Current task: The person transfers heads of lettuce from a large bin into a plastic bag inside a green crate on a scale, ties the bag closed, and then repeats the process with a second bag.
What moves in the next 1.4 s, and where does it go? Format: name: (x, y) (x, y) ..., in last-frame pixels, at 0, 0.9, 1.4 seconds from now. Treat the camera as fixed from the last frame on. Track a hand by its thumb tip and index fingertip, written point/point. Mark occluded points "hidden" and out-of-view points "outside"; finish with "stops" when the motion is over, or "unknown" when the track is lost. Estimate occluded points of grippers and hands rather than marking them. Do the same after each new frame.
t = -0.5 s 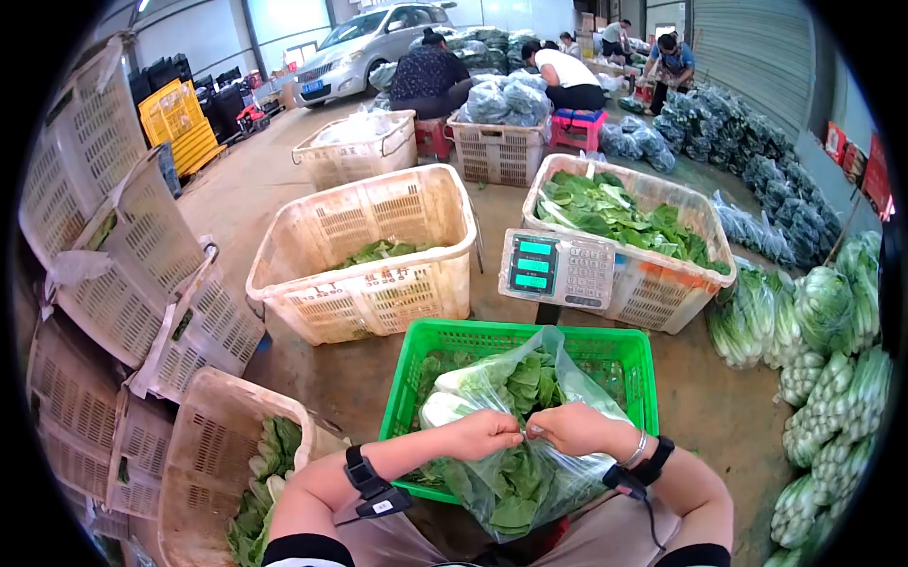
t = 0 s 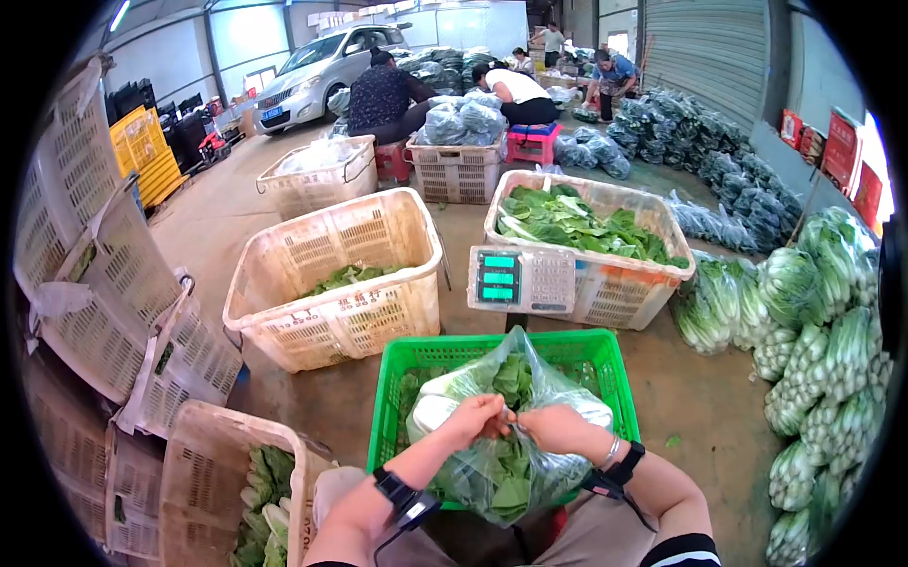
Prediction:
left hand: (501, 396)/(508, 411) (510, 415)/(507, 422) (504, 432)/(506, 432)

